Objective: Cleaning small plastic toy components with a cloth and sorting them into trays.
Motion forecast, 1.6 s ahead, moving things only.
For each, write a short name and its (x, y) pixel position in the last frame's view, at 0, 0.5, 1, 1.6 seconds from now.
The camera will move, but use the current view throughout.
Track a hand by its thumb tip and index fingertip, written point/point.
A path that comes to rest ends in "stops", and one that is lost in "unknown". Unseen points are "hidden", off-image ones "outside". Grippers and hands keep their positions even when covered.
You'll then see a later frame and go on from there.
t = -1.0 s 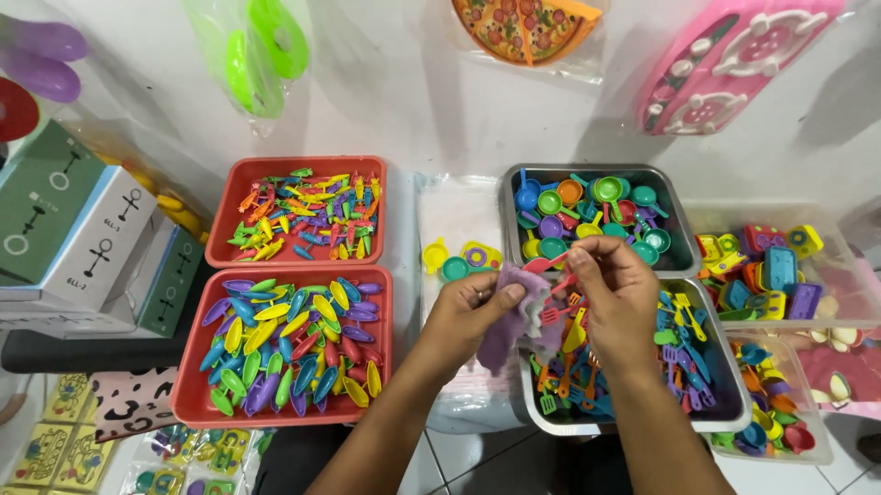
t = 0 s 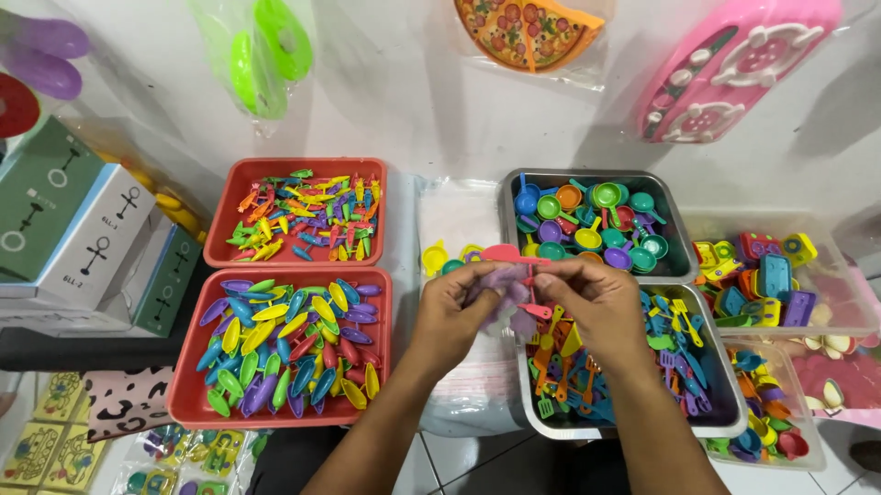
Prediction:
purple cleaning cloth: (504, 297) (490, 315) (467, 310) (351, 254)
pink toy cutlery set: (526, 282) (512, 284) (503, 285) (449, 300)
left hand: (502, 296)/(512, 267) (506, 301)/(498, 291) (458, 309)/(473, 292) (359, 256)/(347, 239)
right hand: (541, 280)/(540, 270) (526, 290)/(530, 274) (523, 287)/(533, 272) (482, 277)/(477, 269)

